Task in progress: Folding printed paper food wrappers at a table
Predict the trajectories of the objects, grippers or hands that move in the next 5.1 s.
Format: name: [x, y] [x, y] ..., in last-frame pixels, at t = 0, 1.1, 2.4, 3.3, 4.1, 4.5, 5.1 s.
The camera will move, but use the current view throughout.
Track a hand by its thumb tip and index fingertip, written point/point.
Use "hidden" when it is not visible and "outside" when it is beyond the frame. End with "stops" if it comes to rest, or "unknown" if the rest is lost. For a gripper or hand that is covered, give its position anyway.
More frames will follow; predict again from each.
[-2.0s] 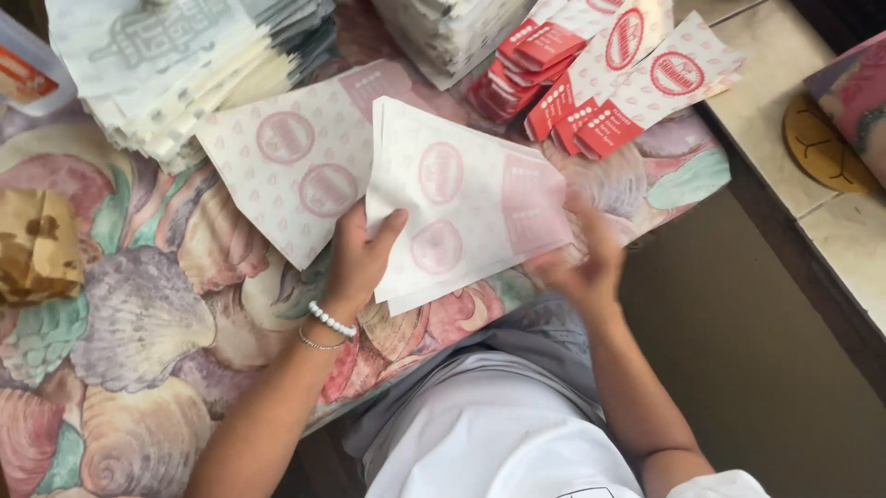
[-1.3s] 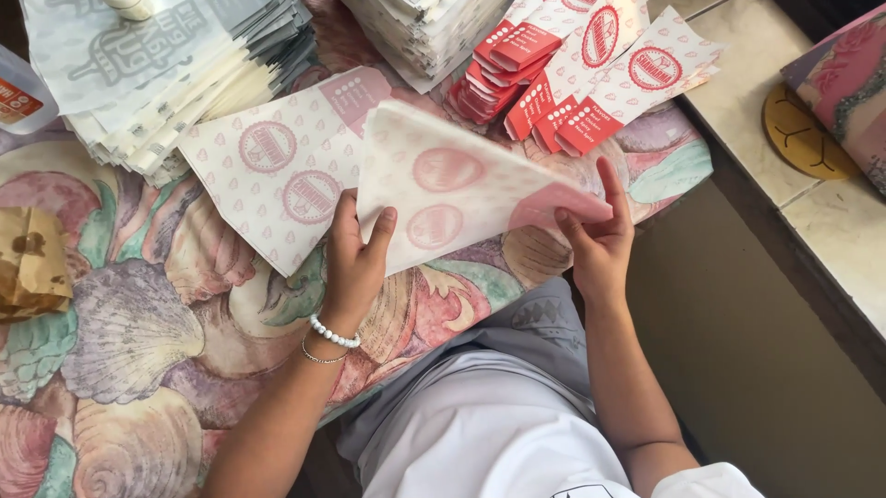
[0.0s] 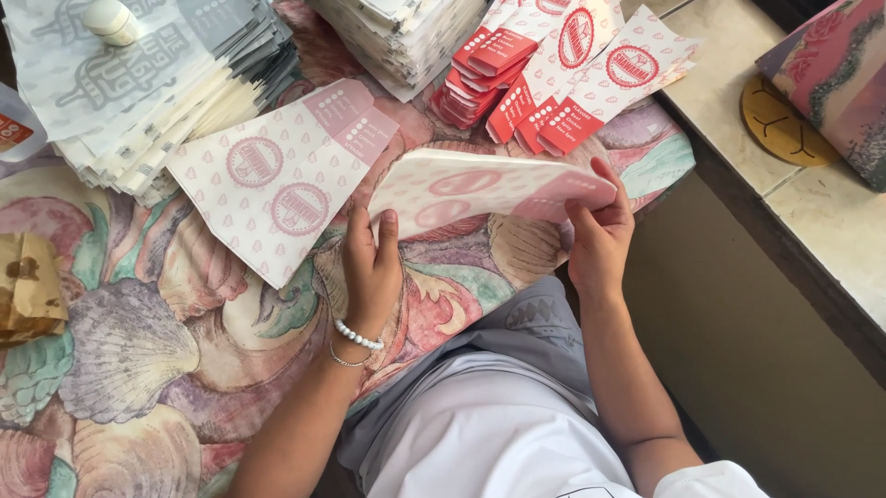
bunch of red-and-white printed paper wrappers: [485, 191] [472, 201] [483, 190] [460, 189] [474, 282] stops
left hand: [381, 215]/[374, 183] [382, 216]/[382, 202] [400, 214]/[406, 212] [403, 222]/[409, 218] [403, 230]/[411, 224] [402, 230]/[407, 228] [391, 225]/[398, 225]
right hand: [567, 205]/[601, 159] [545, 215]/[575, 167] [545, 211]/[570, 176] [501, 136]/[503, 140] [454, 218]/[455, 219] [463, 219]/[467, 222] [467, 221]/[464, 222]

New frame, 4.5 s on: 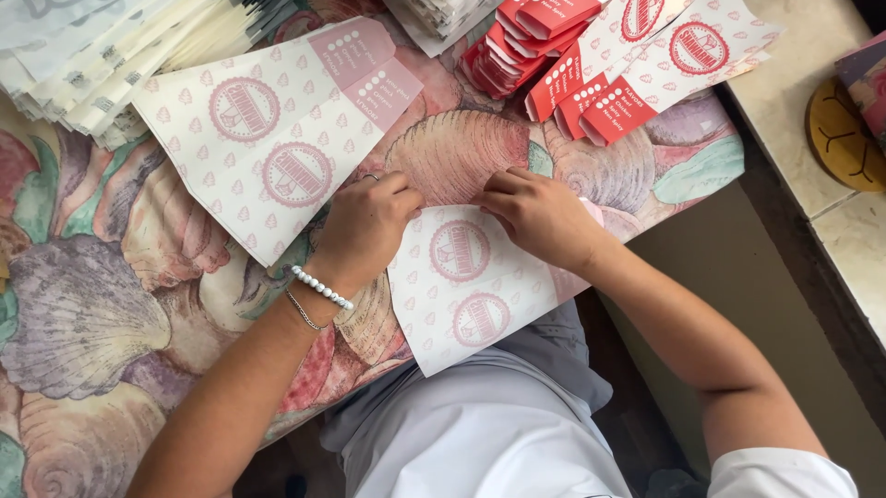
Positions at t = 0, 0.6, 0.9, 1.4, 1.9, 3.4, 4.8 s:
left hand: [410, 210]/[415, 207] [397, 202]/[405, 203] [392, 206]/[400, 209] [398, 210]/[399, 224] [399, 216]/[399, 229] [415, 255]/[448, 214] [455, 252]/[496, 213]
right hand: [482, 206]/[485, 210] [485, 208]/[481, 209] [495, 212]/[481, 210] [486, 219]/[475, 220] [492, 217]/[452, 217] [558, 221]/[515, 216] [563, 221]/[555, 221]

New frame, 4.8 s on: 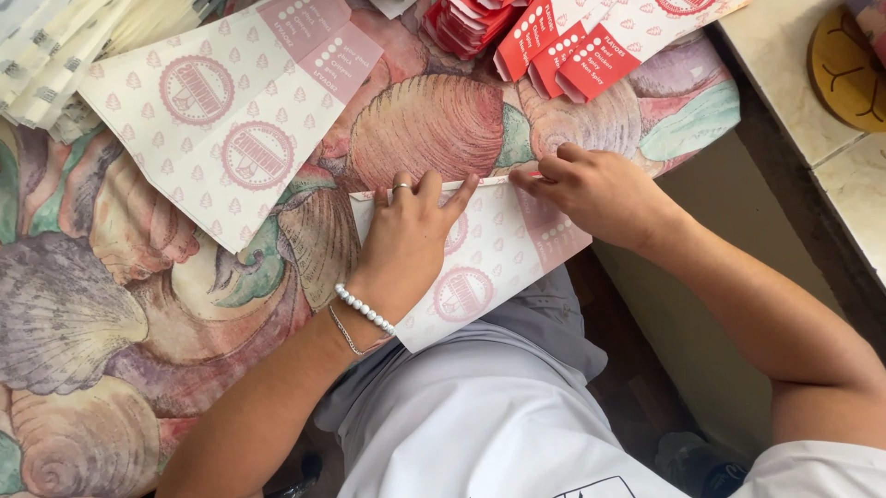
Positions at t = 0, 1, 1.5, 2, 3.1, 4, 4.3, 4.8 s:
bunch of red-and-white printed paper wrappers: [473, 255] [472, 247] [470, 249] [465, 251] [470, 243] [518, 144] [501, 168] [478, 182]
left hand: [429, 225]/[469, 180] [463, 215]/[474, 181] [465, 220]/[491, 176] [442, 229]/[412, 180] [486, 207]/[482, 164] [429, 163]/[448, 151] [415, 222]/[401, 151] [370, 175]/[365, 151]
right hand: [540, 184]/[532, 185] [552, 197]/[538, 186] [545, 207]/[511, 176] [550, 208]/[503, 173] [619, 185]/[641, 107] [550, 189]/[574, 130] [558, 148]/[582, 146] [463, 145]/[452, 127]

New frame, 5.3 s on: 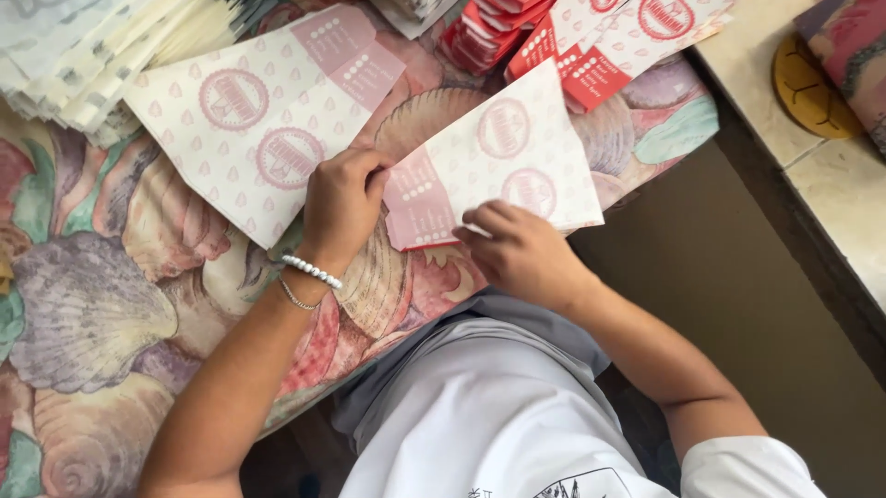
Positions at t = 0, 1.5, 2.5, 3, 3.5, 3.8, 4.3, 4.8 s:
bunch of red-and-white printed paper wrappers: [494, 169] [502, 191] [511, 208] [506, 210] [498, 203] stops
left hand: [385, 173]/[391, 164] [412, 233]/[422, 224] [406, 248]/[413, 245] [409, 248]/[413, 246] [411, 249]/[415, 241] stops
right hand: [467, 243]/[463, 237] [454, 266]/[446, 255] [452, 285]/[433, 252] [453, 261]/[446, 254] [449, 250]/[450, 247] [455, 251]/[457, 247] [494, 243]/[493, 240] [523, 239]/[519, 235]

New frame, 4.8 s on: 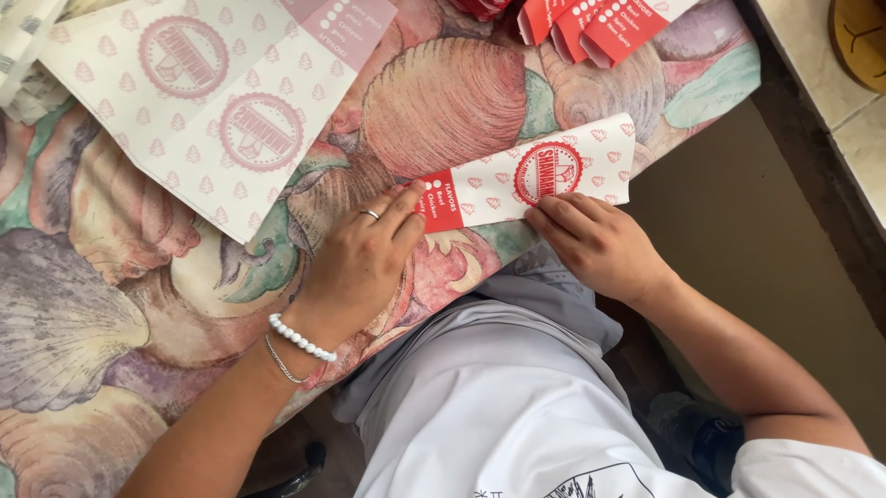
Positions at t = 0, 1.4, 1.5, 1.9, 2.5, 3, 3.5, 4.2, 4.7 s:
left hand: [410, 236]/[422, 221] [414, 241]/[449, 208] [414, 241]/[450, 207] [416, 240]/[456, 207] [431, 246]/[457, 224] [436, 233]/[456, 224] [443, 239]/[470, 219] [448, 241]/[484, 215] [422, 235]/[450, 226]
right hand: [541, 222]/[535, 216] [449, 185]/[450, 182] [449, 184]/[458, 185] [595, 136]/[580, 132] [556, 210]/[547, 206] [592, 201]/[586, 199] [497, 188]/[465, 160] [570, 203]/[556, 200] [600, 209]/[574, 203]

